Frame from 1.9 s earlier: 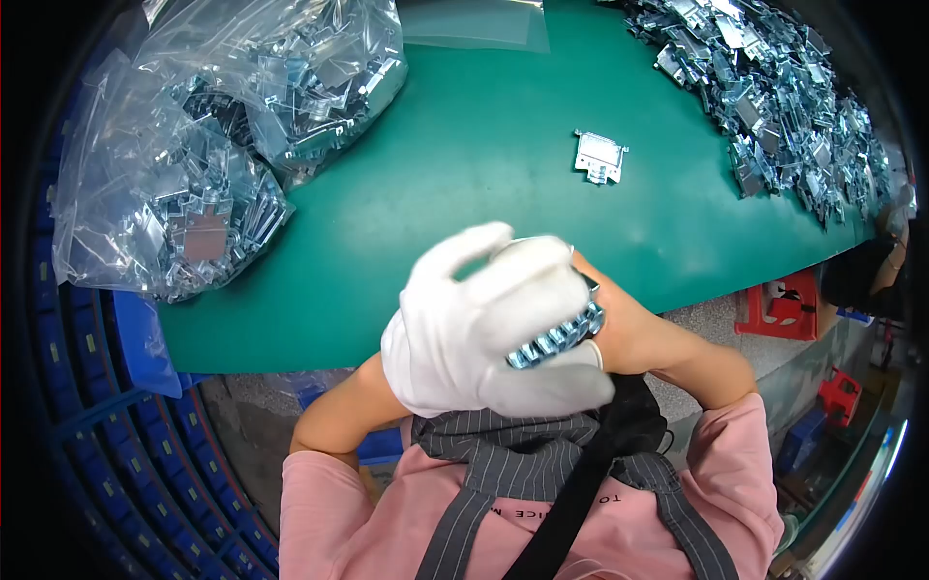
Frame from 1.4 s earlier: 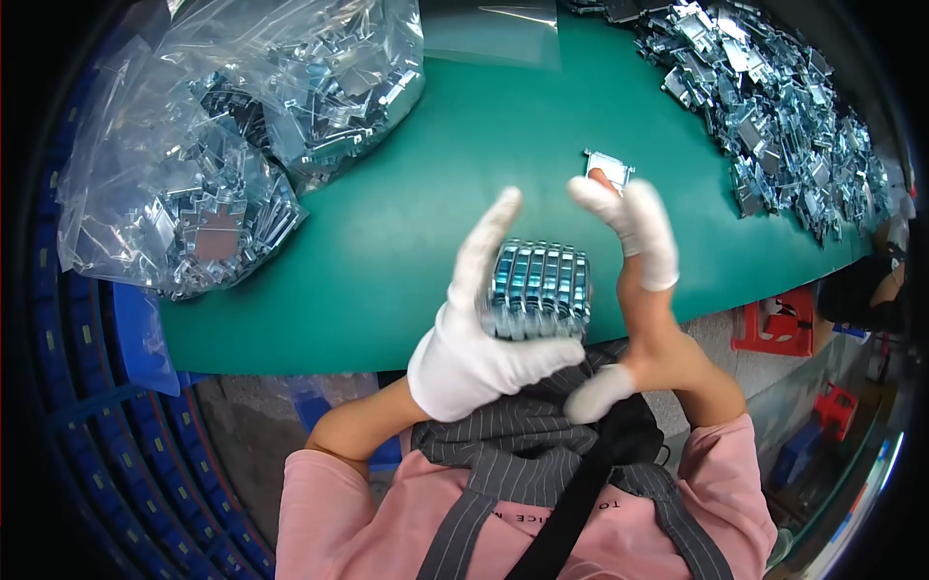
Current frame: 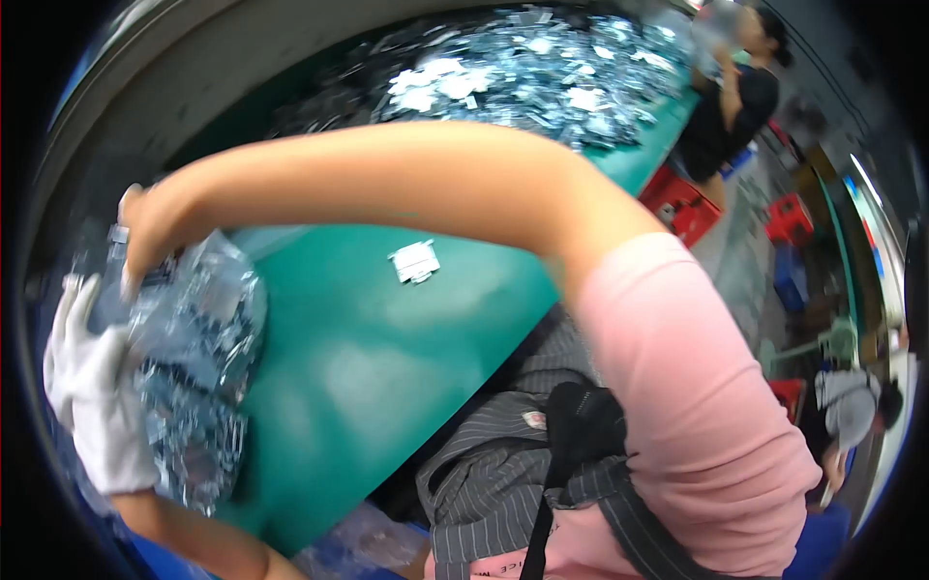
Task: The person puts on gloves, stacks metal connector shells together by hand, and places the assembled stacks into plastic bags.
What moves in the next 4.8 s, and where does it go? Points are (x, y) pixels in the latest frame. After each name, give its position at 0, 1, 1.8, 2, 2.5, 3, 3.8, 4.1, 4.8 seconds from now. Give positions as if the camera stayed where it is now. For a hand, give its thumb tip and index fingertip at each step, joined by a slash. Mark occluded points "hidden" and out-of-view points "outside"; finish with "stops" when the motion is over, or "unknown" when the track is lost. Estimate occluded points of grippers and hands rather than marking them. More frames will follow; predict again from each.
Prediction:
clear plastic bag of metal shells: (196, 312) (186, 266) (216, 294) (210, 311) (192, 316) (222, 316) stops
metal connector shell: hidden hidden hidden hidden hidden hidden (418, 221) (434, 251) (434, 251)
metal connector shell: hidden hidden hidden hidden hidden hidden (387, 244) (400, 297) (487, 245)
left hand: (99, 353)/(102, 332) (133, 405)/(110, 348) (222, 150)/(200, 153) (220, 174)/(200, 180) (96, 232)/(98, 187) (350, 360)/(379, 324) (372, 258)/(371, 217) (381, 353)/(375, 313) (371, 382)/(367, 336)
right hand: (137, 310)/(141, 239) (410, 72)/(421, 42) (437, 36)/(447, 31) (443, 34)/(448, 31) (440, 41)/(446, 40) (424, 111)/(422, 80) (439, 266)/(412, 239) (477, 239)/(454, 204) (499, 235)/(491, 227)

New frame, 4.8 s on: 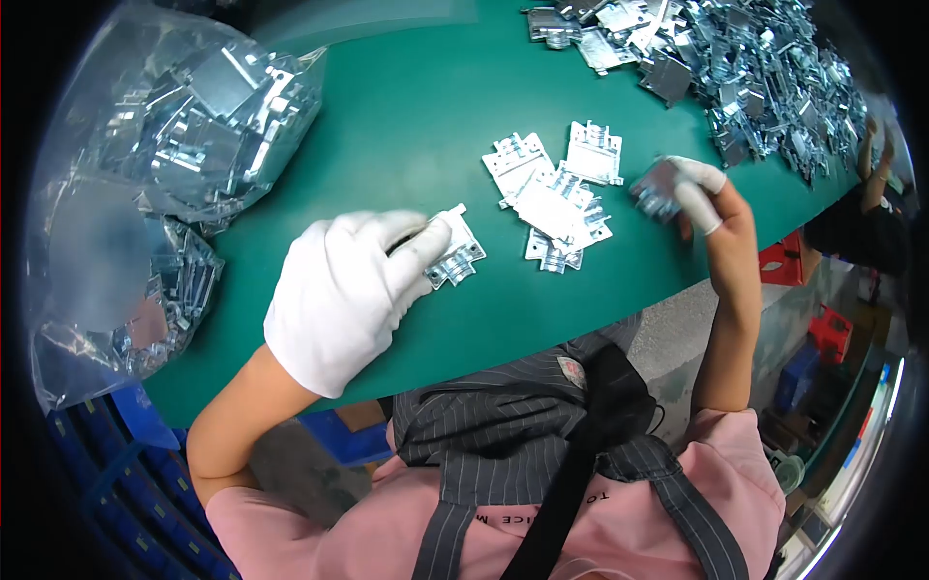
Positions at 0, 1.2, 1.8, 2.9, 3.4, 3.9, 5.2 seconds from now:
metal connector shell: (555, 249) (555, 249) (555, 249) (555, 249) (555, 249) (555, 249) (534, 238)
metal connector shell: (592, 154) (592, 154) (592, 154) (593, 148) (579, 286) hidden hidden
metal connector shell: (453, 246) (458, 254) (484, 223) (484, 223) (484, 223) (484, 223) hidden
metal connector shell: (658, 188) (670, 231) (511, 333) hidden hidden hidden hidden
stack of metal connector shells: hidden hidden hidden (464, 318) (455, 313) (438, 310) (401, 306)
left hand: (413, 291)/(440, 230) (463, 327)/(492, 263) (434, 253)/(550, 272) (382, 248)/(497, 242) (368, 255)/(483, 233) (345, 268)/(444, 217) (306, 281)/(392, 216)
right hand: (679, 189)/(669, 167) (682, 222)/(687, 195) (532, 371)/(538, 262) (610, 170)/(626, 127) (563, 388)/(554, 208) (565, 190)/(561, 124) (535, 261)/(516, 159)

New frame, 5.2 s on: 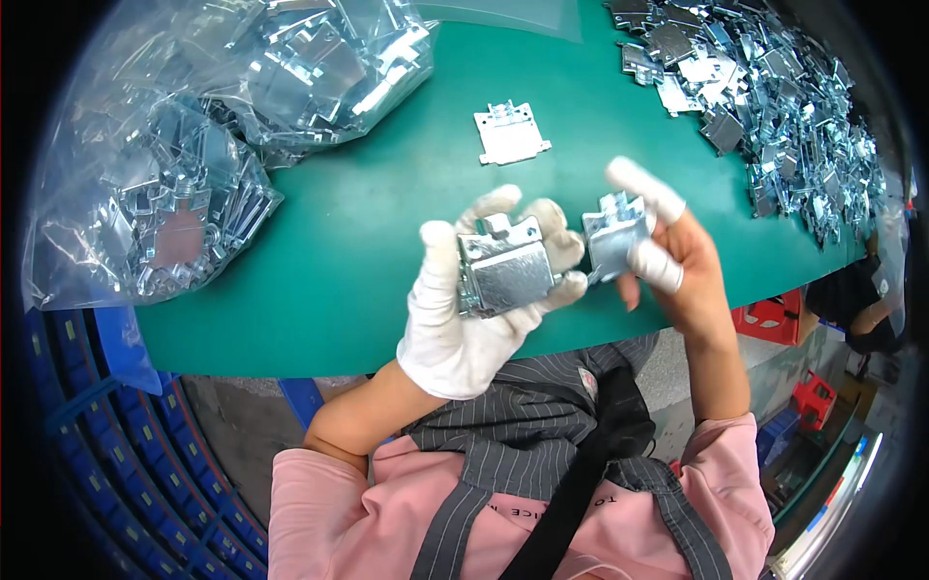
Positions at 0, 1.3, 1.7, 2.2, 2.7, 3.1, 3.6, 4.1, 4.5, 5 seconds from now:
metal connector shell: (509, 135) (626, 246) (605, 264) hidden hidden hidden hidden hidden hidden hidden
stack of metal connector shells: (505, 268) (507, 282) (493, 276) (510, 293) (499, 276) (515, 284) (512, 292) (516, 284) (526, 291) (533, 342)
left hand: (418, 222)/(507, 186) (420, 248)/(494, 200) (402, 246)/(485, 184) (415, 261)/(498, 199) (393, 256)/(465, 185) (425, 258)/(490, 197) (423, 256)/(498, 191) (439, 251)/(502, 194) (459, 263)/(511, 192) (590, 361)/(532, 219)
right hand: (625, 253)/(613, 168) (642, 251)/(618, 181) (628, 334)/(596, 196) (619, 281)/(593, 212) (624, 323)/(609, 210) (675, 312)/(634, 155) (540, 359)/(563, 195) (544, 351)/(571, 179) (544, 372)/(642, 165) (529, 419)/(542, 269)

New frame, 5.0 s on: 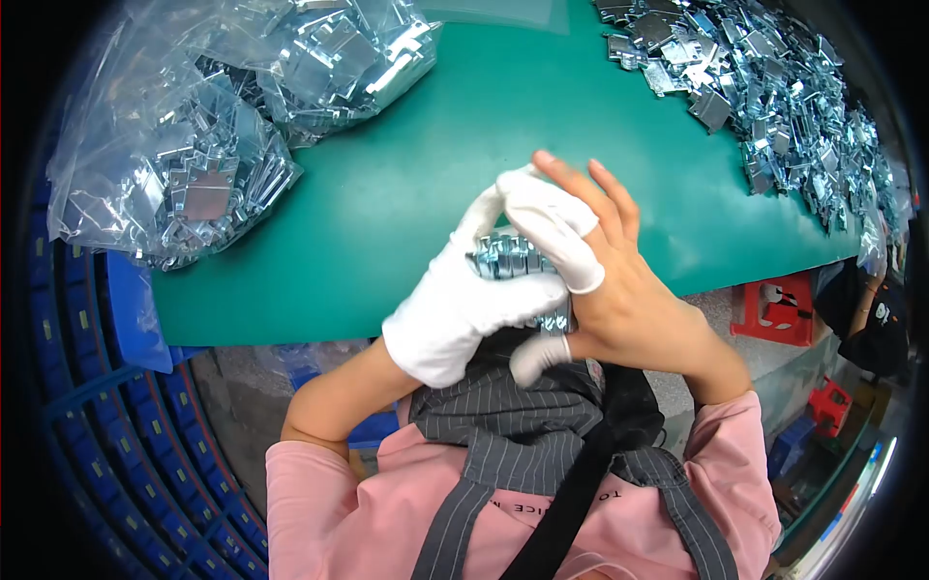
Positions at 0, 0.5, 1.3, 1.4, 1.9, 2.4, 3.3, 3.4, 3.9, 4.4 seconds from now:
clear plastic bag of metal shells: (334, 65) (334, 65) (334, 65) (334, 65) (320, 24) (253, 50) (338, 63) (361, 79) (337, 122) (374, 99)
empty clear plastic bag: (501, 14) (501, 14) (501, 14) (501, 14) (501, 14) (501, 14) outside outside (537, 65) (539, 42)
stack of metal connector shells: (520, 275) (580, 297) (546, 269) (528, 257) (394, 78) outside hidden hidden hidden hidden
left hand: (572, 283)/(521, 175) (561, 391)/(577, 234) (567, 370)/(506, 153) (514, 403)/(475, 149) unknown
right hand: (523, 370)/(517, 190) (535, 373)/(548, 180) (618, 275)/(507, 177) (552, 260)/(486, 204) unknown

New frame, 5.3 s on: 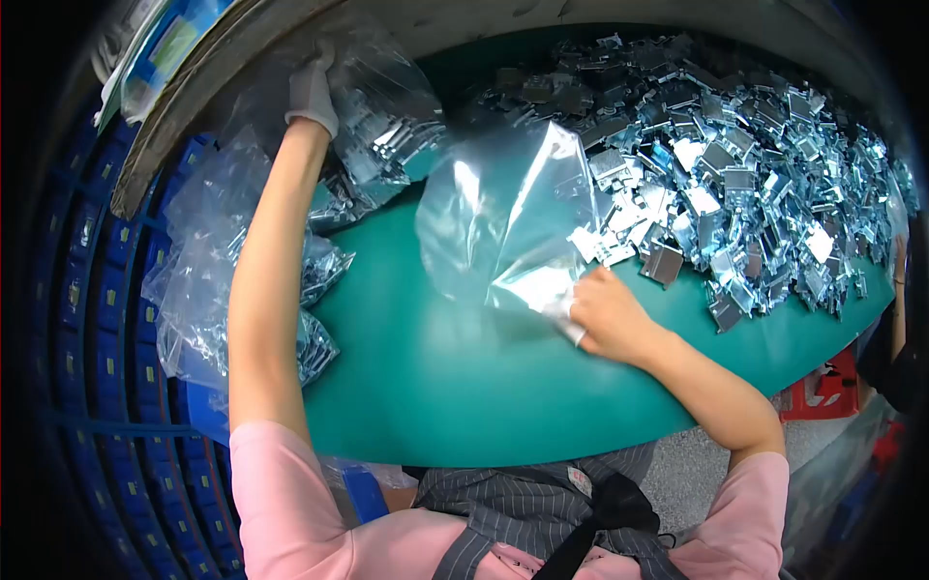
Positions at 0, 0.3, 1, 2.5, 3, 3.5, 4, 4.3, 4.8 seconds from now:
clear plastic bag of metal shells: (374, 138) (394, 128) (365, 156) stops
empty clear plastic bag: (508, 217) (467, 258) (475, 274) (474, 256) (455, 308) (420, 348) (491, 377) (831, 310) (702, 389)
left hand: (326, 42)/(339, 56) (376, 35)/(357, 44) (555, 91)/(565, 93) (418, 92)/(402, 75) (469, 411)/(452, 392) (422, 398)/(426, 380) (410, 402)/(425, 368) (428, 334)/(407, 299) (624, 526)/(640, 536)
right hand: (567, 324)/(558, 316) (555, 360)/(552, 351) (540, 371)/(545, 363) (541, 326)/(550, 311) (497, 401)/(486, 388) (471, 411)/(459, 397) (582, 356)/(543, 381) (896, 395)/(884, 384) (800, 430)/(753, 432)

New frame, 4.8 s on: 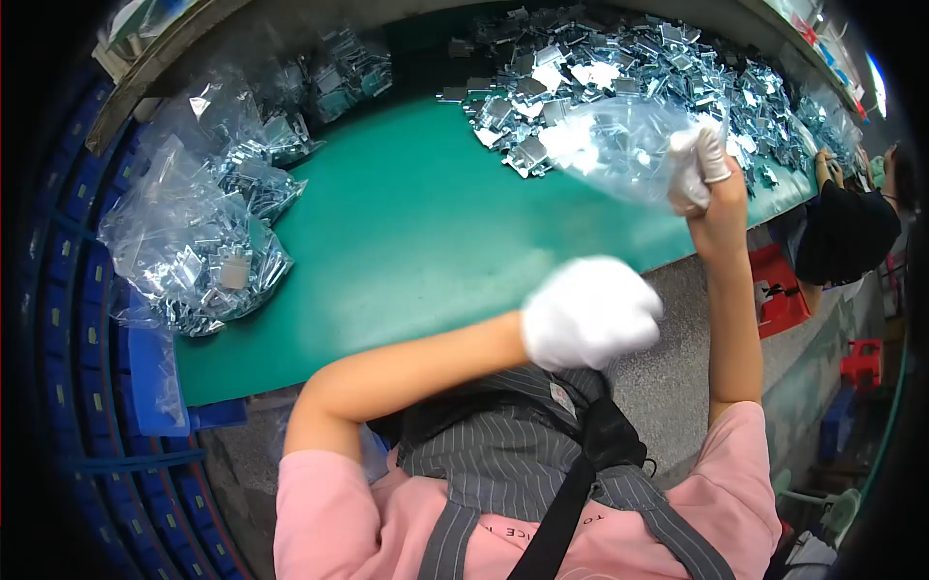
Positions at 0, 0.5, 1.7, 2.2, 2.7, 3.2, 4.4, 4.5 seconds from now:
empty clear plastic bag: (624, 148) (384, 122) (336, 132) stops
metal connector shell: hidden hidden (459, 242) (450, 275) stops
metal connector shell: hidden hidden (545, 224) (491, 268) stops
metal connector shell: hidden hidden (480, 201) (480, 201) (414, 212) (401, 240) stops
left hand: (623, 322)/(644, 326) (360, 153)/(337, 107) (441, 254)/(433, 212) (421, 275)/(430, 243) (419, 201)/(428, 191) (444, 186)/(454, 157) (503, 160)/(504, 132) (498, 137)/(497, 122)
right hand: (711, 135)/(679, 156) (422, 156)/(406, 141) (525, 236)/(528, 177) (506, 231)/(499, 204) (547, 158)/(563, 124) (561, 198)/(558, 176) (590, 184)/(597, 166) (574, 188)/(586, 154)

